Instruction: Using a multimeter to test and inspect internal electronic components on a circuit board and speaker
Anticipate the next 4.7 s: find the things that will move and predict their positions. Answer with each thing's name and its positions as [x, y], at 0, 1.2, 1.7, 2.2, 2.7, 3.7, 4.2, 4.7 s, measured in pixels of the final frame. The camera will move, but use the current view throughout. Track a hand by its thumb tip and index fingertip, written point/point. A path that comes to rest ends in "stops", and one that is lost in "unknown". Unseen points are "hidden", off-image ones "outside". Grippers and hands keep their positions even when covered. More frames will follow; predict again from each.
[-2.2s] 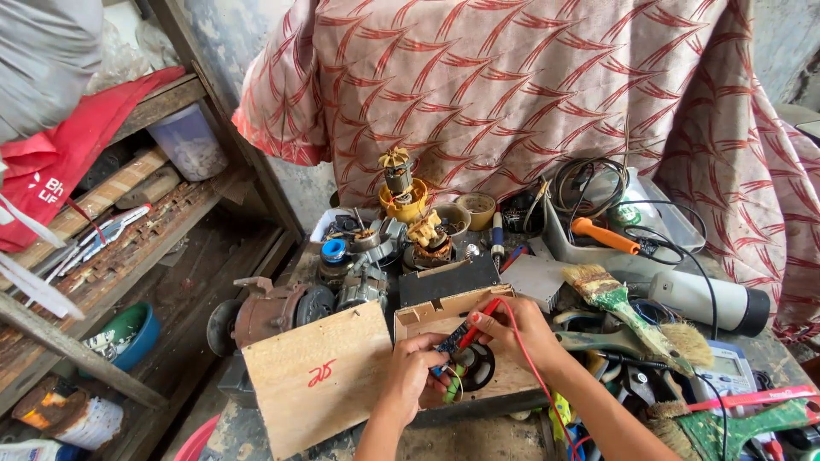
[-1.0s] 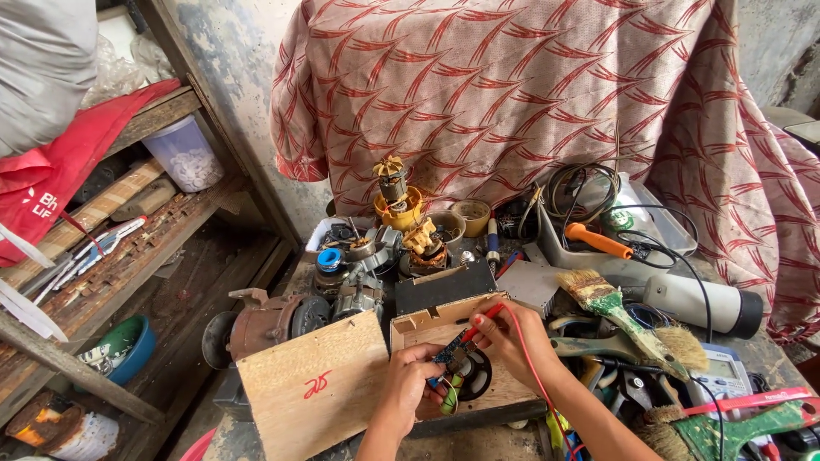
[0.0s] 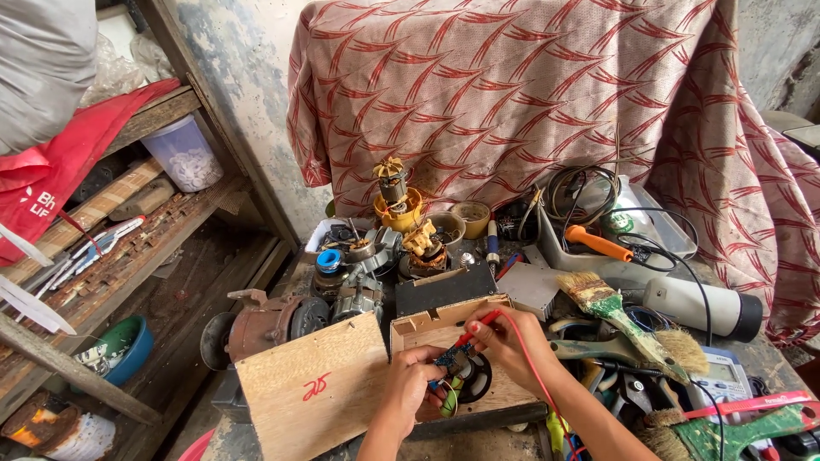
right hand: [467, 325]/[467, 332] [459, 332]/[463, 340] [457, 340]/[459, 348] [456, 342]/[460, 348] [461, 344]/[453, 344] [463, 342]/[459, 344] [461, 333]/[461, 340] [462, 344]/[466, 340]

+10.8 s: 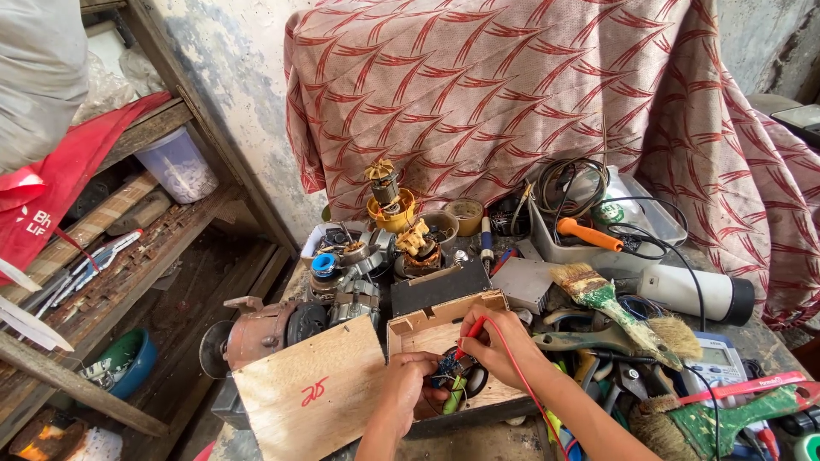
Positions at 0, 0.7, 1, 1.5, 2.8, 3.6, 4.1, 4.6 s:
small blue circuit board: [447, 366] [450, 362] [450, 364] [451, 365] [451, 366] [450, 365] [419, 330] [405, 328]
red multimeter probe: [470, 336] [473, 338] [473, 339] [473, 342] [471, 344] [472, 340] [461, 328] [443, 320]
left hand: [434, 366]/[450, 363] [437, 363]/[449, 358] [440, 365]/[450, 359] [438, 365]/[449, 360] [438, 365]/[450, 360] [435, 363]/[447, 357] [417, 350]/[417, 332] [406, 349]/[401, 336]
right hand: [462, 341]/[464, 343] [463, 346]/[464, 342] [465, 346]/[466, 343] [465, 349]/[466, 346] [463, 352]/[468, 350] [463, 349]/[465, 345] [449, 331]/[447, 332] [430, 319]/[434, 327]

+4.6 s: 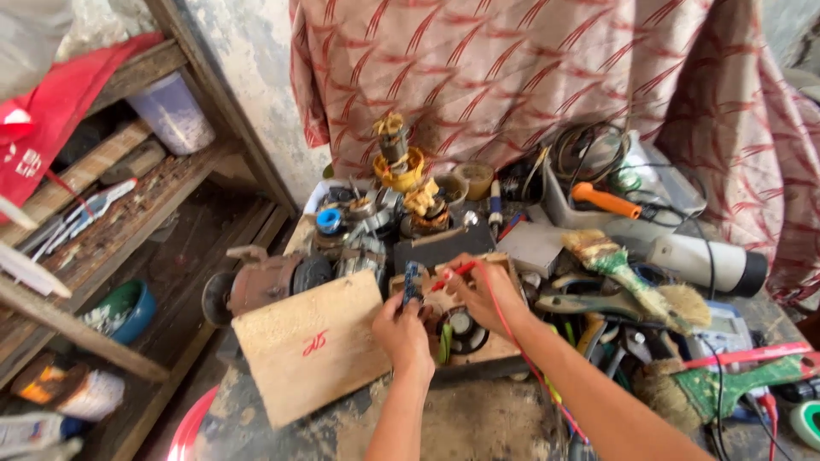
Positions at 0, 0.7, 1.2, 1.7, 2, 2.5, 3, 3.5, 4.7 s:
small blue circuit board: [413, 283] [421, 283] [427, 281] [434, 282] [433, 282] [433, 284] [433, 286] [433, 289] [436, 292]
left hand: [413, 302]/[407, 291] [419, 302]/[414, 287] [427, 299]/[424, 288] [433, 304]/[434, 293] [434, 304]/[437, 293] [432, 309]/[434, 296] [432, 310]/[433, 298] [431, 311]/[436, 301] [428, 311]/[437, 308]
right hand: [441, 272]/[443, 281] [439, 290]/[438, 282] [443, 284]/[443, 276] [447, 280]/[446, 273] [445, 288]/[444, 281] [447, 285]/[446, 279] [444, 292]/[442, 290] [446, 292]/[443, 288] [451, 283]/[448, 281]

